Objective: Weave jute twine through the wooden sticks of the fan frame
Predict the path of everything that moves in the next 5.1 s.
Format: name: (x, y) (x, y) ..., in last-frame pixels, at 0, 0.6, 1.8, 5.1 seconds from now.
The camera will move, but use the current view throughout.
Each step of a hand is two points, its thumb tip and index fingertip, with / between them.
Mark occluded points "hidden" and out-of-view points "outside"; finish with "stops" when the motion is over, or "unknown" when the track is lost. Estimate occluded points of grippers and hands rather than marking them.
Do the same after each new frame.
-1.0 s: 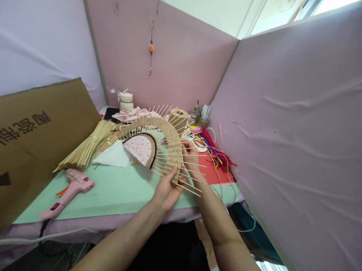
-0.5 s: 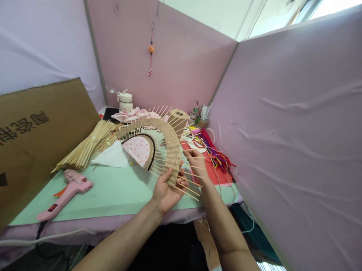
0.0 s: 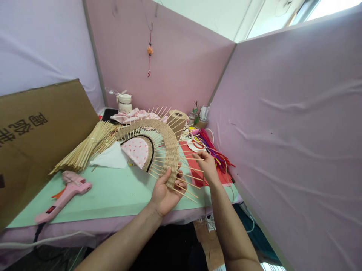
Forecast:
woven fan frame with wooden sticks: (157, 148) (154, 149) (153, 150) (166, 148)
jute twine: (208, 167) (206, 175) (212, 170) (186, 147)
left hand: (172, 168)/(179, 163) (169, 170)/(177, 165) (167, 171)/(176, 166) (178, 178)/(190, 186)
right hand: (193, 153)/(194, 157) (198, 145)/(198, 147) (172, 140)/(172, 144) (184, 154)/(180, 141)

